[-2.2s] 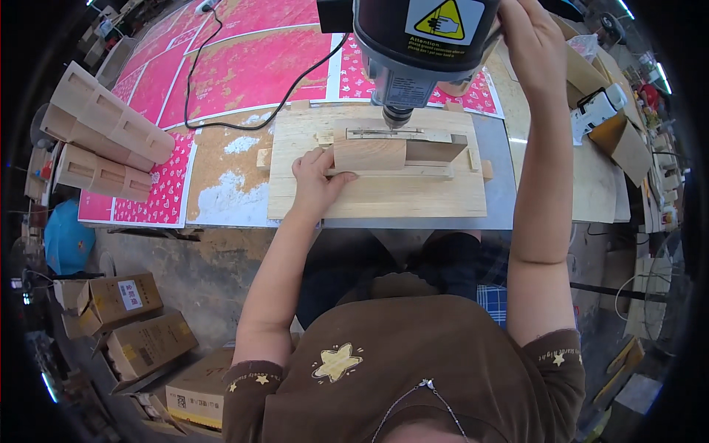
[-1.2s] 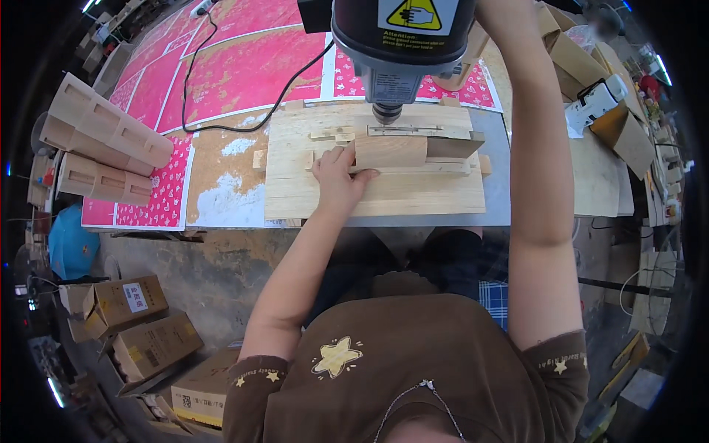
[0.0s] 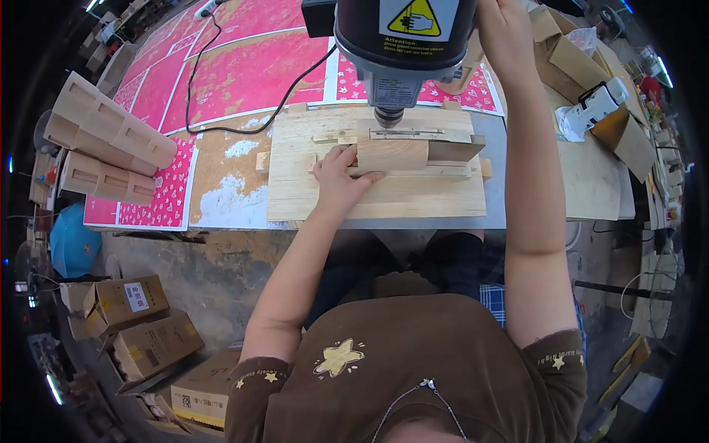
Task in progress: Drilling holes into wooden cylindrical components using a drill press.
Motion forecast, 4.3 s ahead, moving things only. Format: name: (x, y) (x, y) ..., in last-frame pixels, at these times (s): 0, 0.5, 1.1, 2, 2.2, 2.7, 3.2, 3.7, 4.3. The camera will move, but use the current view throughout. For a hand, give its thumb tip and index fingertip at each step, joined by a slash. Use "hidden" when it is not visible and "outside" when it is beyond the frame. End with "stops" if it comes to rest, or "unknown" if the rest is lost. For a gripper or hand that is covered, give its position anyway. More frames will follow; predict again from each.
slotted wooden cylinder: (392, 150) (318, 173) (321, 195) (382, 150) (369, 150) (370, 150) (382, 140) (412, 137) (394, 150)
wooden sliding jig with metal bracket: (436, 159) (402, 173) (399, 196) (423, 156) (410, 157) (415, 158) (431, 158) (456, 155) (436, 158)
drill press feed lever with red knob: (473, 33) (472, 30) (472, 30) (472, 30) (472, 30) (484, 35) (463, 113) (529, 14) (459, 109)
left hand: (378, 174)/(366, 157) (303, 198)/(292, 187) (297, 179)/(297, 199) (362, 179)/(348, 151) (350, 183)/(341, 154) (351, 179)/(342, 157) (362, 176)/(350, 158) (390, 175)/(378, 151) (377, 177)/(364, 149)
right hand: outside/(468, 1) (442, 165)/(452, 148) (437, 184)/(445, 167) (430, 149)/(436, 128) (420, 146)/(423, 126) outside (460, 143)/(455, 135) (537, 17)/(530, 16) (442, 147)/(443, 145)

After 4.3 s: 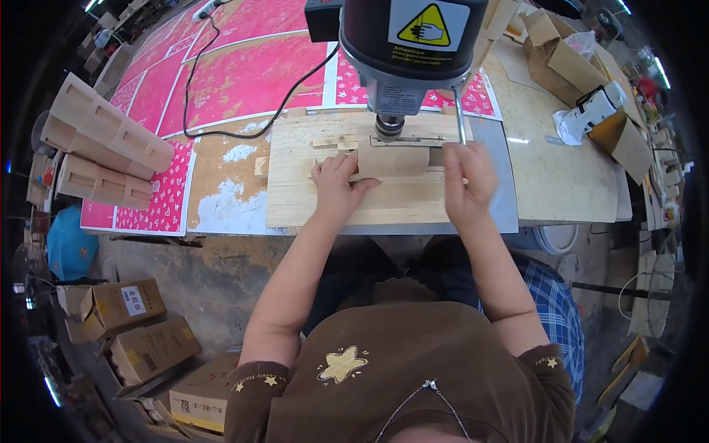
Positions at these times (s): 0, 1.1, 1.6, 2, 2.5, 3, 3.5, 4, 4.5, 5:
slotted wooden cylinder: (393, 156) (336, 165) (336, 200) (391, 162) (364, 156) (364, 155) (364, 155) (393, 152) stops
wooden sliding jig with metal bracket: (435, 164) (401, 167) (395, 194) (432, 169) (410, 163) (411, 164) (410, 162) (436, 162) stops
drill press feed lever with red knob: (460, 116) (478, 27) (478, 27) (478, 27) (478, 27) (481, 77) (453, 115) (481, 41) (454, 114) (474, 39)
left hand: (376, 183)/(363, 155) (317, 187)/(312, 167) (313, 182)/(312, 199) (379, 203)/(353, 168) (348, 184)/(337, 164) (350, 188)/(337, 157) (349, 186)/(338, 166) (376, 185)/(360, 153) (374, 185)/(359, 151) (377, 183)/(366, 156)
right hand: (442, 154)/(444, 152) (436, 163)/(446, 147) (426, 185)/(435, 169) (438, 168)/(444, 147) (451, 112)/(461, 91) (494, 47)/(495, 58) (441, 148)/(439, 140) outside/(481, 7) (439, 145)/(436, 140) outside

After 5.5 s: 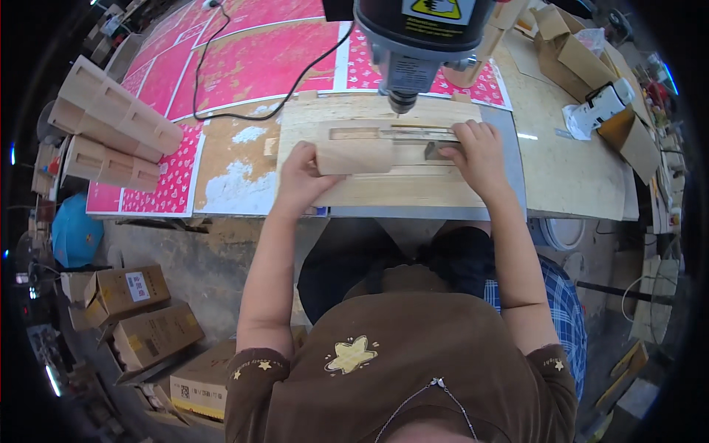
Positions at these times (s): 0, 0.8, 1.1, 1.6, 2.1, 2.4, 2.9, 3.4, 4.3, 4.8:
slotted wooden cylinder: (354, 150) (252, 163) (85, 171) (54, 145) stops
slotted wooden cylinder: hidden outside outside outside outside outside outside outside (413, 146) (346, 181)
wooden sliding jig with metal bracket: (415, 153) (409, 178) (414, 178) (411, 177) (410, 174) (412, 180) (423, 175) (469, 185) (469, 185) (419, 180)
left hand: (339, 173)/(330, 155) (258, 164)/(232, 157) (103, 160)/(82, 163) (56, 130)/(48, 138) (60, 132)/(34, 146) (73, 140)/(56, 152) (252, 164)/(239, 150) (366, 205)/(365, 190) (411, 198)/(301, 116) (327, 169)/(304, 156)
right hand: (445, 151)/(452, 130) (464, 170)/(470, 149) (465, 171)/(472, 150) (470, 175)/(474, 155) (470, 178)/(476, 157) (471, 183)/(477, 162) (463, 185)/(474, 165) unknown

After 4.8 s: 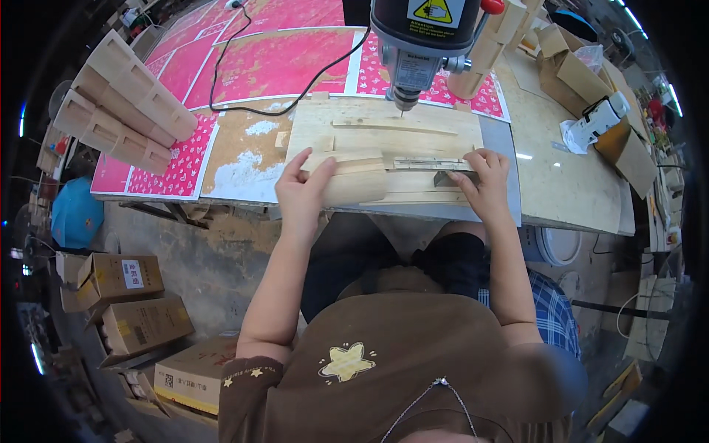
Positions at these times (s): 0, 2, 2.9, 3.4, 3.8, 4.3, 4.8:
slotted wooden cylinder: (348, 177) (381, 140) (403, 141) (403, 141) (403, 141) (380, 149) (293, 186)
wooden sliding jig with metal bracket: (417, 181) (422, 148) (444, 153) (441, 151) (444, 152) (432, 157) (405, 189)
drill press feed lever with red knob: (481, 28) (473, 92) (481, 53) (463, 101) (480, 33) (485, 29) (485, 29)
left hand: (331, 161)/(311, 150) (361, 164)/(355, 137) (381, 164)/(375, 141) (383, 166)/(376, 141) (389, 166)/(380, 143) (364, 171)/(358, 152) (272, 178)/(271, 184)
right hand: (454, 174)/(466, 158) (473, 115)/(470, 110) (492, 11)/(496, 27) (448, 129)/(450, 124) outside/(484, 3) (450, 155)/(454, 140) (461, 185)/(461, 170)

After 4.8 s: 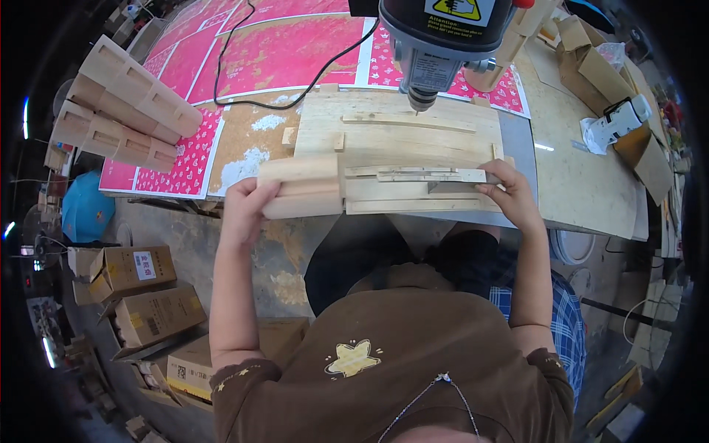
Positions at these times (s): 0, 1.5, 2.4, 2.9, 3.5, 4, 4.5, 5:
slotted wooden cylinder: (301, 186) (403, 132) (397, 134) (419, 136) (422, 137) (420, 136) (338, 170) (403, 190)
wooden sliding jig with metal bracket: (419, 189) (446, 147) (441, 147) (461, 150) (463, 151) (463, 151) (428, 175) (445, 190)
drill press feed lever with red knob: (512, 22) (512, 22) (490, 101) (510, 39) (487, 98) (510, 13) stops
left hand: (279, 181)/(278, 186) (379, 164)/(373, 132) (373, 163)/(367, 140) (393, 166)/(388, 135) (397, 164)/(390, 133) (403, 162)/(392, 137) (320, 181)/(314, 181) (386, 178)/(377, 188)
right hand: (478, 188)/(479, 171) outside (480, 129)/(480, 123) outside/(516, 1) (478, 128)/(475, 120) (504, 46)/(507, 33) (468, 173)/(479, 157) (454, 189)/(464, 170)

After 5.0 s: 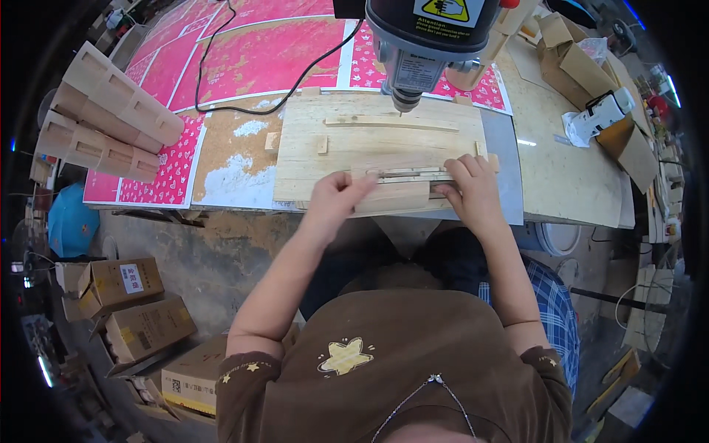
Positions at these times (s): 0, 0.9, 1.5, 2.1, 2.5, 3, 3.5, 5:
slotted wooden cylinder: (390, 190) (375, 135) (380, 132) (415, 134) (403, 135) (404, 134) (402, 137) (159, 156)
wooden sliding jig with metal bracket: (432, 189) (423, 148) (427, 148) (458, 151) (447, 150) (446, 149) (446, 149) (398, 177)
drill press feed lever with red knob: (497, 22) (497, 22) (477, 91) (520, 15) (482, 82) (485, 86) (505, 16) hidden
left hand: (373, 179)/(364, 190) (360, 166)/(352, 134) (361, 167)/(355, 133) (391, 163)/(384, 132) (380, 167)/(372, 136) (380, 166)/(372, 136) (384, 166)/(373, 141) (161, 157)/(150, 150)
right hand: (440, 188)/(450, 169) (528, 9)/outside (476, 127)/(472, 125) outside (493, 99)/(497, 114) (488, 106)/(492, 103) (462, 105)/(466, 87) (448, 178)/(449, 154)

